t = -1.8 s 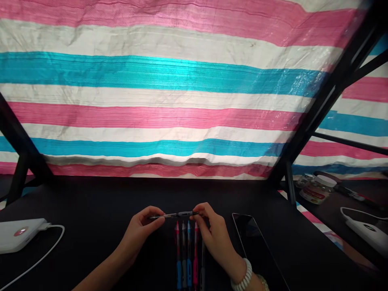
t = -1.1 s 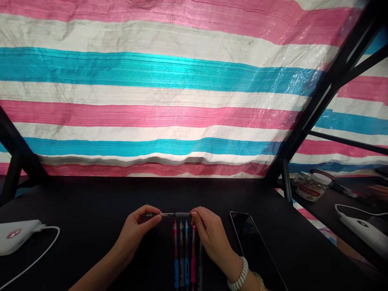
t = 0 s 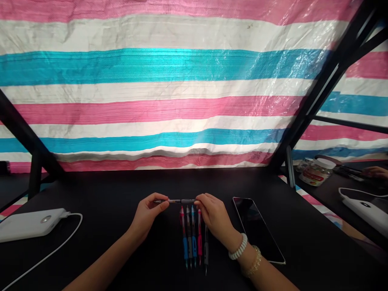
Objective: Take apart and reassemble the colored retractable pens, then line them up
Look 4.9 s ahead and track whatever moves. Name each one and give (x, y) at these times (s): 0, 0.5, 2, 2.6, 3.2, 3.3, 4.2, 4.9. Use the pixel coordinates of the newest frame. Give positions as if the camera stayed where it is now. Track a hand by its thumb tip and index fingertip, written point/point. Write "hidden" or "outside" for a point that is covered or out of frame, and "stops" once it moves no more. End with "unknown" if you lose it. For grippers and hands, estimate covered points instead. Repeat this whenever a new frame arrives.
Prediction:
clear pen with grey grip: (178, 201) (178, 202) (176, 206) (176, 208) (176, 206) (176, 205) (170, 205) (163, 219)
left hand: (169, 201)/(167, 200) (170, 203)/(167, 201) (166, 205)/(165, 204) (166, 205)/(165, 206) (167, 203)/(166, 203) (167, 203)/(166, 203) (163, 196)/(156, 182) (165, 198)/(163, 188)
right hand: (196, 199)/(195, 207) (195, 200)/(192, 205) (190, 205)/(202, 219) (189, 203)/(203, 225) (193, 207)/(198, 218) (192, 208)/(201, 219) (183, 218)/(193, 233) (186, 213)/(183, 218)

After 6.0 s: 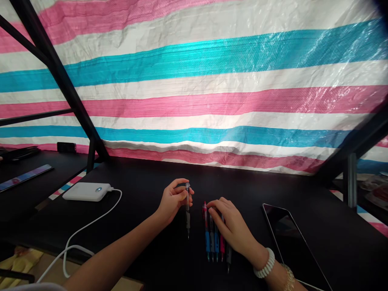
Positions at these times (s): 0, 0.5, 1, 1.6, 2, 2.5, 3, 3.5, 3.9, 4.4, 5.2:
clear pen with grey grip: (188, 210) (188, 211) (187, 211) (184, 202) (175, 201) (158, 206) (162, 205) stops
red pen with blue grip: (207, 230) (207, 230) (207, 230) (207, 230) (207, 230) (207, 230) (207, 230) (200, 206) (201, 208) (200, 212) (201, 208)
left hand: (191, 190)/(189, 182) (192, 191)/(191, 183) (192, 191)/(189, 184) (187, 186)/(185, 175) (180, 186)/(183, 178) (169, 189)/(173, 184) (202, 224)/(214, 228) (195, 203)/(203, 208) (201, 210)/(201, 207) (197, 211)/(192, 219) (203, 209)/(203, 205)
right hand: (211, 208)/(207, 212) (211, 208)/(207, 213) (211, 208)/(207, 212) (211, 209)/(207, 212) (211, 209)/(207, 212) (211, 209)/(207, 213) (217, 203)/(214, 206) (215, 202)/(211, 208) (211, 211)/(208, 215) (211, 213)/(212, 221) (212, 211)/(207, 208)

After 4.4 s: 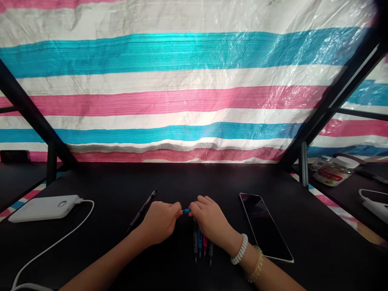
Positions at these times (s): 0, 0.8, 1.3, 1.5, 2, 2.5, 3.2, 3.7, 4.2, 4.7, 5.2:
red pen with blue grip: (182, 211) (182, 207) (186, 207) (186, 206) (185, 208) (185, 213) (184, 206) (183, 205) (183, 208) (182, 205) (186, 201)
left hand: (179, 210)/(174, 219) (184, 208)/(184, 204) (181, 209)/(188, 206) (181, 207)/(187, 203) (180, 203)/(178, 212) (182, 210)/(181, 218) (181, 205)/(181, 211) (185, 207)/(184, 202) (185, 210)/(184, 211) (183, 209)/(185, 206) (179, 204)/(181, 206)
right hand: (194, 210)/(194, 218) (194, 207)/(189, 206) (194, 208)/(193, 212) (197, 208)/(193, 211) (198, 212)/(195, 216) (194, 217)/(193, 220) (189, 207)/(188, 205) (201, 190)/(210, 210) (198, 197)/(207, 212) (196, 199)/(200, 209) (201, 189)/(210, 206)

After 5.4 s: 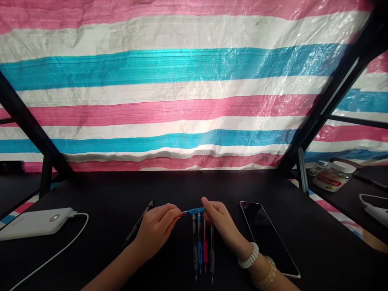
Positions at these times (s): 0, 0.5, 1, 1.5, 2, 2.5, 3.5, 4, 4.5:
red pen with blue grip: (184, 213) (188, 212) (185, 208) (184, 206) (183, 207) (183, 207) (178, 205) (181, 200) (188, 196)
left hand: (177, 215)/(182, 216) (178, 218)/(186, 210) (176, 210)/(178, 209) (176, 208)/(176, 208) (175, 207)/(175, 207) (173, 206)/(174, 205) (169, 200)/(166, 201) stops
right hand: (201, 197)/(213, 219) (201, 198)/(215, 217) (201, 201)/(206, 209) (202, 197)/(207, 212) (200, 198)/(207, 211) (202, 195)/(202, 215) (199, 208)/(199, 209) (204, 203)/(204, 204) (207, 200)/(208, 200)

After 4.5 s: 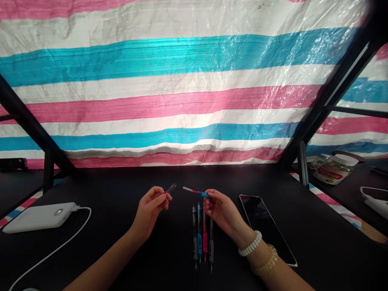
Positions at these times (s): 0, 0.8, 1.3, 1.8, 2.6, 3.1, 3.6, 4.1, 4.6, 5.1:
red pen with blue grip: (188, 190) (182, 193) (182, 196) (181, 196) (180, 200) (182, 199) (179, 199) stops
left hand: (166, 194)/(164, 194) (168, 195)/(167, 196) (168, 194)/(167, 196) (171, 197)/(169, 197) (174, 201)/(171, 199) (175, 200)/(172, 200) (172, 198)/(170, 197) (173, 199)/(170, 201) stops
right hand: (207, 193)/(207, 194) (210, 193)/(210, 193) (209, 191)/(209, 193) (198, 198)/(199, 196) (200, 195)/(202, 212) (202, 199)/(199, 197) (196, 202)/(191, 199) (197, 201)/(196, 208) (198, 203)/(196, 205) (198, 201)/(205, 214)

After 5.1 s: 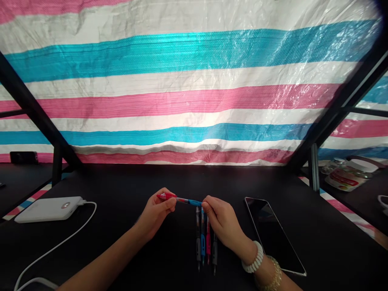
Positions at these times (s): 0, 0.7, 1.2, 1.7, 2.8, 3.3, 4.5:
red pen with blue grip: (182, 200) (182, 199) (178, 206) (177, 212) (177, 210) (179, 218) (176, 217)
left hand: (176, 199)/(174, 200) (179, 201)/(178, 197) (183, 209)/(181, 206) (182, 213)/(179, 212) (178, 203)/(171, 177) (183, 210)/(177, 184) (180, 205)/(175, 185)
right hand: (203, 201)/(209, 215) (200, 202)/(201, 218) (197, 210)/(199, 214) (194, 214)/(204, 228) (191, 215)/(188, 213) stops

